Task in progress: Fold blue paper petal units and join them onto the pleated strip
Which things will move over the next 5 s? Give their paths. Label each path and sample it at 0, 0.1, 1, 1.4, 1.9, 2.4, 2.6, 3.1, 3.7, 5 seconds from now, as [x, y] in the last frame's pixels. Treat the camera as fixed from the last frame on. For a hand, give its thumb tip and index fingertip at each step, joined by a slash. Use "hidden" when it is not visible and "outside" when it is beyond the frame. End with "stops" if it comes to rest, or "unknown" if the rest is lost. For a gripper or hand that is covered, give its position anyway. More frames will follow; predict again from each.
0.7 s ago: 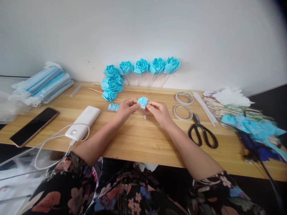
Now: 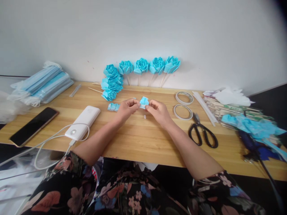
folded blue petal: [144, 102] [143, 102] [144, 101] [144, 101] [144, 101] [144, 101] [143, 100] [140, 98] [146, 107] [144, 110]
pleated blue petal strip: [114, 107] [114, 107] [114, 107] [114, 107] [114, 107] [114, 107] [114, 107] [114, 107] [114, 107] [127, 111]
small white tape backing scrap: hidden hidden hidden hidden hidden hidden [145, 104] [141, 114] [135, 125] [135, 125]
left hand: [142, 104]/[139, 107] [140, 103]/[138, 106] [144, 105]/[141, 107] [144, 105]/[141, 108] [144, 106]/[141, 108] [143, 105]/[141, 107] [140, 102]/[138, 106] [137, 101]/[134, 105] [144, 108]/[141, 109] [128, 107]/[128, 109]
right hand: [146, 106]/[147, 109] [146, 104]/[145, 105] [145, 107]/[145, 111] [145, 107]/[144, 111] [145, 107]/[145, 112] [146, 107]/[145, 111] [148, 105]/[145, 109] [145, 116]/[142, 115] [150, 102]/[148, 104] [147, 104]/[147, 107]

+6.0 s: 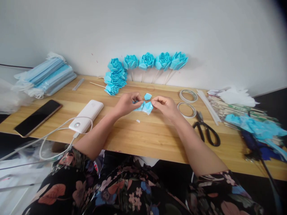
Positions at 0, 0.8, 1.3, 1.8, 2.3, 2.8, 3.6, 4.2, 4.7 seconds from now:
folded blue petal: [148, 108] [148, 108] [147, 108] [147, 109] [146, 107] [147, 102] [147, 107] [154, 99] [152, 102]
pleated blue petal strip: [139, 107] [140, 108] [140, 109] [140, 110] [140, 107] [139, 105] [142, 109] [147, 97] [141, 92]
left hand: [142, 102]/[141, 104] [144, 103]/[144, 103] [143, 102]/[147, 100] [146, 102]/[148, 101] [143, 103]/[148, 98] [143, 100]/[147, 94] [145, 103]/[150, 97] [157, 107]/[153, 111] [148, 102]/[144, 106]
right hand: [151, 102]/[151, 106] [152, 102]/[151, 106] [151, 103]/[151, 106] [151, 104]/[150, 107] [153, 97]/[148, 102] [142, 108]/[143, 107] [147, 106]/[149, 108] [156, 97]/[157, 99] [154, 98]/[151, 98]

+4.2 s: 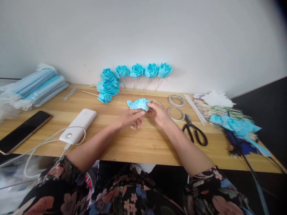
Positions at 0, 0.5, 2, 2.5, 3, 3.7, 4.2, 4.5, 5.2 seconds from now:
folded blue petal: [145, 105] [143, 108] [126, 113] hidden hidden hidden hidden hidden hidden
pleated blue petal strip: [138, 105] [132, 100] [113, 111] stops
folded blue petal: hidden hidden [146, 109] [146, 109] [144, 110] [147, 108] [143, 135] [143, 135] [151, 109]
small white tape backing scrap: [132, 127] [132, 127] [132, 127] [132, 127] [134, 127] [143, 121] stops
left hand: [148, 112]/[145, 117] [140, 108]/[136, 112] [119, 122]/[120, 128] [122, 135]/[122, 141] [134, 140]/[137, 130] [143, 118]/[146, 110] [140, 110]/[142, 107] [136, 109]/[139, 107] [139, 106]/[142, 108]
right hand: [147, 103]/[148, 105] [145, 105]/[142, 105] [127, 111]/[127, 113] [142, 104]/[140, 102] [147, 114]/[144, 110] [150, 108]/[149, 109] [149, 109]/[145, 110] [147, 115]/[145, 116] [153, 111]/[153, 110]

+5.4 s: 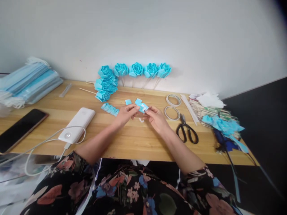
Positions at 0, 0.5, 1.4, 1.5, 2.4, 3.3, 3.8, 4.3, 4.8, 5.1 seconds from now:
folded blue petal: [143, 108] [141, 111] [140, 109] [141, 111] [141, 111] [139, 109] stops
left hand: [140, 106]/[139, 112] [138, 110]/[135, 114] [141, 112]/[136, 116] [142, 113]/[136, 116] [142, 113]/[139, 115] [140, 111]/[138, 114] stops
right hand: [145, 110]/[145, 109] [145, 104]/[139, 103] [143, 108]/[140, 106] [143, 109]/[140, 106] [142, 110]/[140, 105] [146, 106]/[143, 105] [142, 110]/[140, 110] [142, 110]/[141, 112] stops

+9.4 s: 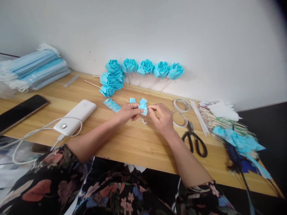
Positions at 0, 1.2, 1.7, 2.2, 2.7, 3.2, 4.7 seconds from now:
left hand: [147, 111]/[140, 114] [145, 110]/[143, 112] [145, 108]/[144, 111] [145, 109]/[142, 111] [145, 107]/[143, 110] [145, 108]/[144, 112] [145, 108]/[145, 111]
right hand: [150, 109]/[146, 110] [144, 114]/[142, 103] [145, 111]/[144, 103] [145, 111]/[144, 104] [147, 110]/[146, 115] stops

